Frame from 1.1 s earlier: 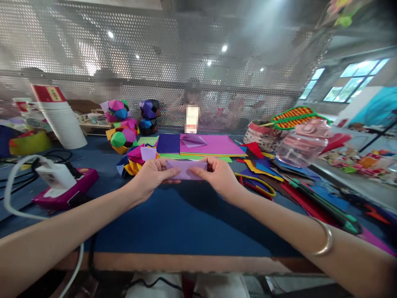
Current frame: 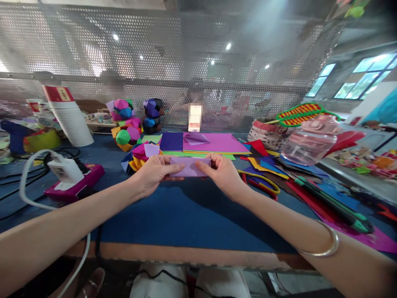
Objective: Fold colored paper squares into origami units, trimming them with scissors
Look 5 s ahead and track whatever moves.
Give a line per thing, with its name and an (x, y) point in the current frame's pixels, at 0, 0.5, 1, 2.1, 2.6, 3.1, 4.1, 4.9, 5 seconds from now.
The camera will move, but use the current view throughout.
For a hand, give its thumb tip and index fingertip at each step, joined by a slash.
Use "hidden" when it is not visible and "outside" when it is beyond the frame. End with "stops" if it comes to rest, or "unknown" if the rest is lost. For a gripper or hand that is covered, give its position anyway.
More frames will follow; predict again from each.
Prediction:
light purple paper square: (189, 167) (189, 168) (190, 169) (194, 197) (199, 196) (199, 196) (189, 200) (196, 195) (196, 197)
scissors with red and yellow handles: (251, 179) (251, 179) (251, 179) (251, 179) (251, 179) (246, 177) (207, 178) (224, 167) (224, 167)
left hand: (189, 166)/(188, 165) (190, 168)/(187, 166) (192, 170)/(190, 167) (188, 193)/(195, 194) (184, 196)/(196, 207) (180, 198)/(200, 204) (185, 198)/(201, 179) (187, 196)/(202, 182) (189, 197)/(202, 180)
right hand: (192, 164)/(200, 167) (192, 165)/(201, 166) (194, 164)/(202, 168) (200, 193)/(204, 192) (207, 188)/(205, 180) (257, 185)/(250, 180) (198, 187)/(196, 180) (207, 189)/(211, 186) (201, 196)/(207, 185)

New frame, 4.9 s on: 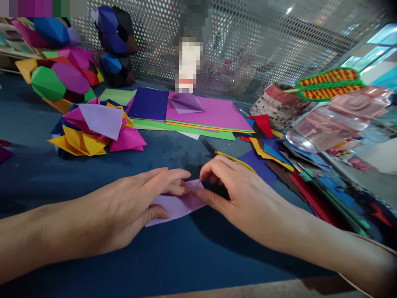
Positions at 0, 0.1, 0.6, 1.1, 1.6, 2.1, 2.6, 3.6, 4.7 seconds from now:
light purple paper square: (178, 202) (178, 204) (178, 204) (178, 204) (178, 204) (173, 208) (174, 205) (169, 205) (166, 209)
scissors with red and yellow handles: (228, 160) (228, 160) (228, 160) (228, 160) (239, 161) (193, 191) (233, 175) (207, 193) (180, 197)
left hand: (163, 203)/(190, 183) (166, 204)/(191, 178) (164, 208)/(191, 185) (163, 206)/(187, 186) (166, 207)/(191, 180) (163, 207)/(191, 162) (166, 205)/(189, 163) (158, 196)/(186, 160) (147, 191)/(183, 159)
right hand: (196, 191)/(202, 185) (186, 202)/(197, 181) (190, 203)/(192, 175) (218, 197)/(201, 173) (238, 167)/(231, 151) (185, 171)/(190, 170) (220, 157)/(225, 156) (196, 170)/(206, 167) (167, 172)/(176, 174)

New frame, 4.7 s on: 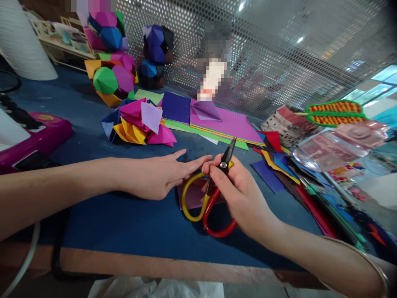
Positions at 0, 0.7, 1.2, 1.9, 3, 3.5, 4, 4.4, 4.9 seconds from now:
light purple paper square: (194, 197) (197, 196) (200, 194) (203, 193) (215, 184) (201, 156) (205, 157) (202, 156) (199, 147)
scissors with red and yellow handles: (215, 185) (221, 184) (241, 186) (267, 184) stops
left hand: (179, 180)/(211, 158) (181, 180)/(211, 158) (180, 183)/(215, 170) (192, 164)/(209, 150) (223, 198)/(227, 168) (213, 169)/(213, 139) (190, 160)/(206, 143) (199, 162)/(206, 145) (192, 160)/(201, 143)
right hand: (207, 164)/(212, 167) (213, 164)/(218, 166) (237, 162)/(238, 162) (210, 204)/(202, 183) (230, 181)/(247, 154) (204, 154)/(209, 135) (218, 160)/(211, 157) (221, 158)/(230, 131) (219, 166)/(210, 146)

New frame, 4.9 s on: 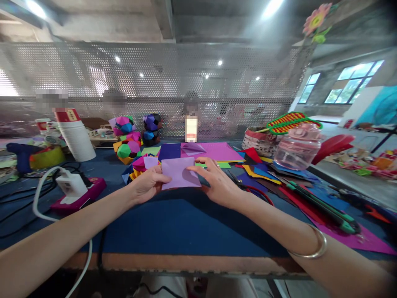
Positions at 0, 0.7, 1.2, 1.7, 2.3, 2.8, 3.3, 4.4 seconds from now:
light purple paper square: (181, 173) (181, 178) (183, 177) (186, 179) (185, 181) (185, 181) (186, 193) (187, 201)
left hand: (176, 182)/(180, 170) (179, 185)/(184, 173) (182, 184)/(187, 176) (187, 181)/(190, 179) (186, 179)/(189, 179) (187, 179)/(189, 183) (183, 189)/(181, 192) (176, 198)/(186, 203)
right hand: (200, 184)/(187, 171) (191, 188)/(186, 180) (190, 178)/(197, 176) (190, 179)/(200, 171) (190, 176)/(196, 180) (190, 176)/(197, 181) (188, 188)/(197, 190) (191, 198)/(191, 194)

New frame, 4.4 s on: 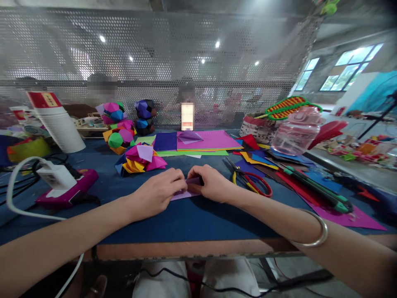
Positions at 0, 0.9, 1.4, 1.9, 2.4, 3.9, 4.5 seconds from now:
scissors with red and yellow handles: (246, 177) (246, 177) (246, 177) (246, 177) (237, 174) (214, 174) (220, 171)
left hand: (174, 186)/(184, 192) (157, 208)/(184, 203) (149, 215)/(178, 202) unknown
right hand: (189, 186)/(189, 182) (186, 191)/(186, 178) (195, 191)/(192, 172) (197, 190)/(192, 174) (227, 172)/(225, 168) (201, 178)/(201, 170) (207, 179)/(208, 169)

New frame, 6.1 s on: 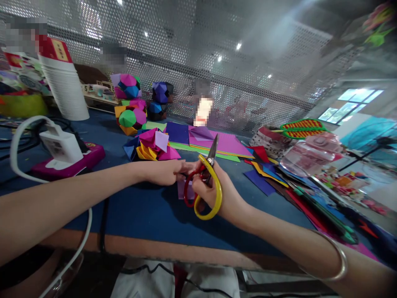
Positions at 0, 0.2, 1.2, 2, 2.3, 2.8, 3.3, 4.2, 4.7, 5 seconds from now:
light purple paper square: (187, 190) (187, 190) (187, 191) (199, 190) (199, 189) (195, 181) (195, 180) (192, 171) (190, 174) (193, 169)
scissors with red and yellow handles: (204, 176) (196, 175) (215, 175) (257, 176) (263, 182) stops
right hand: (194, 181)/(195, 172) (183, 182)/(186, 170) (199, 181)/(200, 171) (248, 178)/(249, 173) (236, 173)/(231, 168) (207, 179)/(201, 177) (214, 180)/(199, 163) (214, 180)/(198, 159) (214, 180)/(198, 163) (211, 181)/(204, 175)

